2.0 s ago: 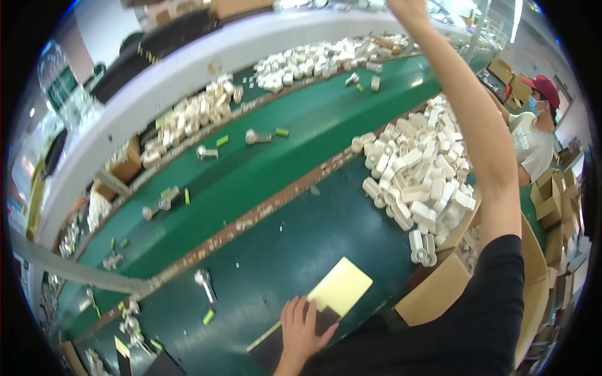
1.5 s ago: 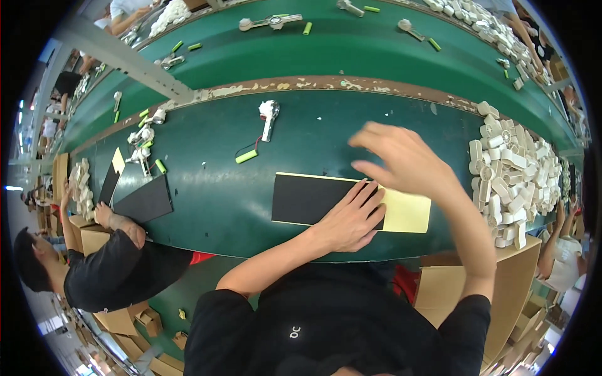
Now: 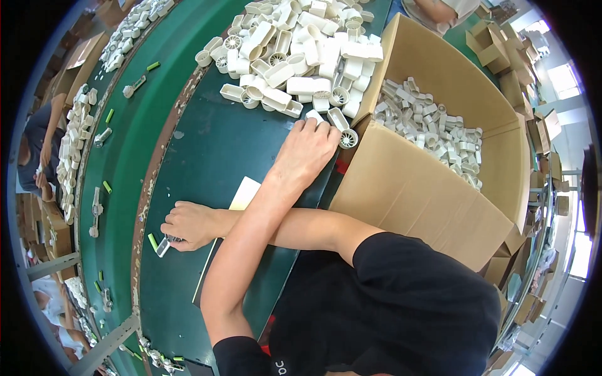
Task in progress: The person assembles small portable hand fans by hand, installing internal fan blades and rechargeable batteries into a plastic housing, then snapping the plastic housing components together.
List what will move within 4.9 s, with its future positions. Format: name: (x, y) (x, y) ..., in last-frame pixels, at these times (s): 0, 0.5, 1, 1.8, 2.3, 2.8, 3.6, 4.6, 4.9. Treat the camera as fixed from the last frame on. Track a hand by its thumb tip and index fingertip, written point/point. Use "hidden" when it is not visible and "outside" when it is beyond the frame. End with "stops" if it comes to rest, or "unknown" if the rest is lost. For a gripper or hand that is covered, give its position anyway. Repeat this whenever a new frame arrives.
white fan housing shell: (315, 118) (321, 161) (159, 296) (155, 310) (156, 314) (154, 315) (161, 308) (163, 310) (167, 306)
fan motor assembly with green battery: (167, 243) (167, 243) (162, 236) (164, 287) (168, 282) (165, 283) (164, 285) (175, 276) (175, 278)
left hand: (318, 146)/(326, 137) (318, 161)/(321, 149) (178, 283)/(176, 260) (166, 298)/(169, 273) (175, 297)/(166, 272) (178, 299)/(164, 270) (184, 288)/(157, 276) (180, 289)/(163, 271) (186, 286)/(167, 269)
right hand: (174, 245)/(177, 232) (179, 249)/(177, 234) (175, 222)/(167, 214) (171, 264)/(174, 265) (175, 264)/(178, 258) (171, 263)/(177, 262) (171, 266)/(176, 262) (189, 264)/(184, 252) (192, 271)/(169, 266)

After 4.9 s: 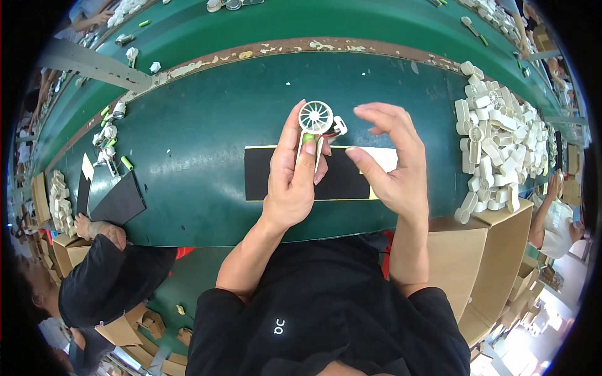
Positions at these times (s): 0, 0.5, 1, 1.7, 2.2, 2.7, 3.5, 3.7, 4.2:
white fan housing shell: (313, 133) (324, 143) (325, 143) (323, 142) (323, 154) (325, 151) (337, 155) (335, 153) (333, 147)
fan motor assembly with green battery: (339, 127) (343, 131) (347, 134) (345, 137) (345, 146) (346, 144) hidden hidden hidden
small black foam pad: hidden hidden hidden hidden (370, 179) (389, 177) (340, 176) (338, 174) (334, 167)
left hand: (310, 140)/(304, 103) (316, 169)/(317, 113) (325, 176)/(306, 111) (320, 161)/(307, 116) (321, 171)/(307, 127) (323, 166)/(311, 126) (325, 183)/(320, 124) (327, 182)/(319, 121) (334, 170)/(315, 118)
right hand: (353, 145)/(355, 116) (342, 147)/(337, 136) (341, 157)/(338, 146) (364, 139)/(366, 128) (367, 187)/(371, 176) (387, 185)/(393, 182) (351, 174)/(355, 171) (349, 171)/(351, 166) (341, 166)/(341, 162)

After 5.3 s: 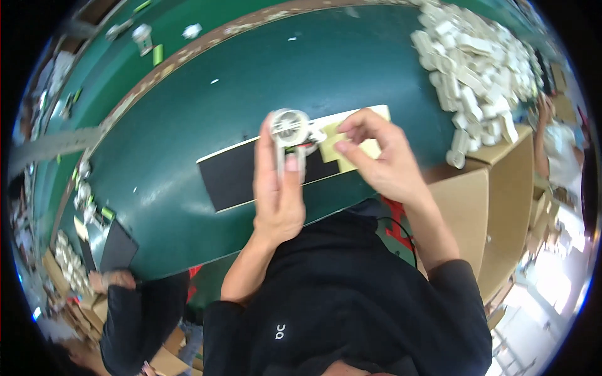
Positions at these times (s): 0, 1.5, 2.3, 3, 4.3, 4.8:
white fan housing shell: (290, 143) (325, 148) (327, 148) (316, 152) stops
fan motor assembly with green battery: (315, 135) (351, 144) (357, 147) (344, 163) (360, 159) (361, 158)
small black foam pad: (291, 155) (321, 164) (325, 165) (315, 164) stops
left hand: (288, 157)/(268, 119) (324, 177)/(312, 117) (324, 176)/(304, 116) (321, 163)/(314, 125) (303, 172)/(309, 121) (300, 173)/(319, 127)
right hand: (336, 146)/(339, 132) (344, 162)/(332, 138) (349, 162)/(339, 142) (360, 176)/(348, 148) (364, 169)/(391, 130) (365, 167)/(392, 122)

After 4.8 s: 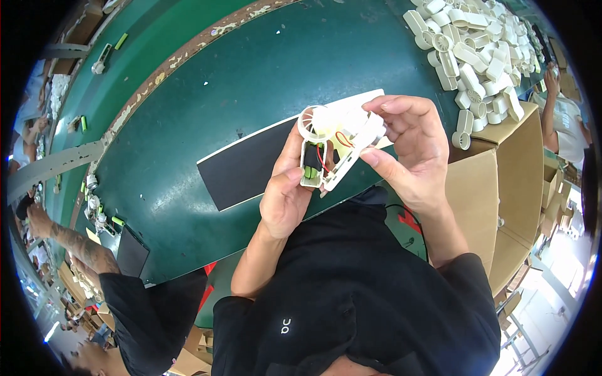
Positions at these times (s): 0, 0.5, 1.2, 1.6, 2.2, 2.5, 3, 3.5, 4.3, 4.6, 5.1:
white fan housing shell: (314, 143) (315, 137) (316, 126) (322, 120) (316, 127) (321, 132) (323, 132) (345, 155) (341, 147) (298, 121) (288, 119)
fan motor assembly with green battery: (357, 146) (348, 139) (352, 136) (352, 134) (345, 118) (344, 126) (345, 130) (359, 162) (354, 153) (300, 114) (290, 113)
left hand: (296, 164)/(316, 116) (309, 161)/(297, 106) (303, 134)/(312, 105) (313, 127)/(325, 110) (324, 150)/(311, 105) (330, 153)/(303, 99) (331, 157)/(311, 102) (356, 181)/(346, 139) (353, 163)/(343, 141) (296, 137)/(308, 123) (287, 136)/(295, 122)
right hand: (363, 155)/(387, 106) (351, 154)/(360, 111) (347, 152)/(356, 112) (341, 157)/(349, 110) (342, 132)/(345, 94) (339, 137)/(339, 98) (350, 137)/(345, 99) (335, 103)/(354, 121) (325, 88)/(344, 116) (358, 84)/(346, 90) (361, 101)/(354, 109)

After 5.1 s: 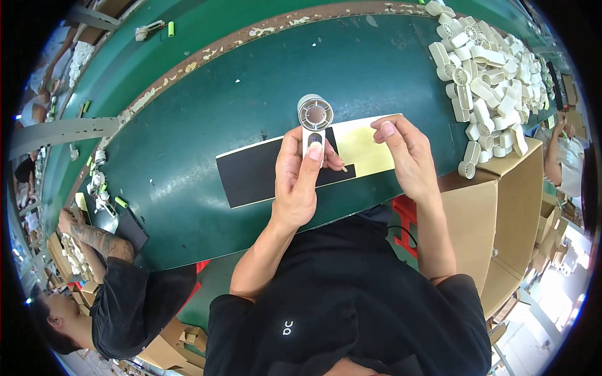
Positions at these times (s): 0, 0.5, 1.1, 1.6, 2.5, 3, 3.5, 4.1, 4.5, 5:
white fan housing shell: (314, 130) (262, 77) outside outside outside outside outside hidden hidden hidden
fan motor assembly with green battery: (315, 124) (263, 73) outside outside outside outside outside hidden hidden hidden
white fan housing shell: (469, 160) (469, 160) (469, 160) (469, 160) (469, 160) (471, 164) (470, 171) (247, 148) (259, 133) (306, 133)
fan motor assembly with green battery: (171, 9) (171, 9) (171, 9) outside (408, 110) (379, 107) (376, 107) (340, 85) (101, 145) (239, 169)
fan motor assembly with green battery: (147, 31) (147, 31) (147, 31) (170, 10) (180, 132) stops
left hand: (316, 145)/(323, 133) (268, 86)/(271, 78) outside (173, 28)/(173, 22) (183, 128)/(172, 110) (461, 157)/(470, 159) (446, 170)/(453, 166) (261, 153)/(259, 132) (233, 129)/(270, 120) (274, 113)/(328, 120)
right hand: (385, 123)/(376, 129) (379, 132)/(378, 133) (309, 47)/(314, 42) outside (354, 121)/(359, 104) (331, 116)/(342, 100) (328, 126)/(338, 107) (349, 116)/(352, 94) (382, 120)/(372, 85) (384, 121)/(364, 122)

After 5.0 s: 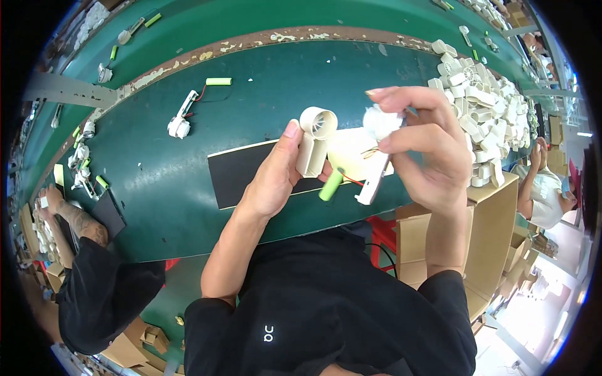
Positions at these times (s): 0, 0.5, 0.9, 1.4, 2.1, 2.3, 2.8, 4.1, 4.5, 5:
white fan housing shell: (314, 141) (326, 149) (320, 145) (318, 141) (296, 136) (295, 139) (302, 141) (315, 146) (315, 143) (313, 141)
fan motor assembly with green battery: (380, 145) (366, 118) (347, 110) (357, 117) (322, 132) (318, 135) (322, 138) hidden hidden hidden
small black foam pad: hidden hidden hidden hidden hidden hidden (346, 179) (320, 173) (321, 168) (320, 167)
left hand: (289, 117)/(333, 133) (315, 143)/(341, 132) (322, 163)/(313, 112) (317, 158)/(300, 105) (299, 147)/(287, 105) (294, 162)/(284, 108) (302, 167)/(285, 114) (313, 181)/(287, 113) stops
right hand: (392, 141)/(382, 138) (379, 119)/(367, 111) (365, 114)/(350, 104) (378, 118)/(361, 107) (356, 151)/(355, 131) (350, 174)/(350, 159) (343, 182)/(346, 175) (330, 165)/(335, 164) (334, 161)/(338, 161) (343, 159)/(340, 159)

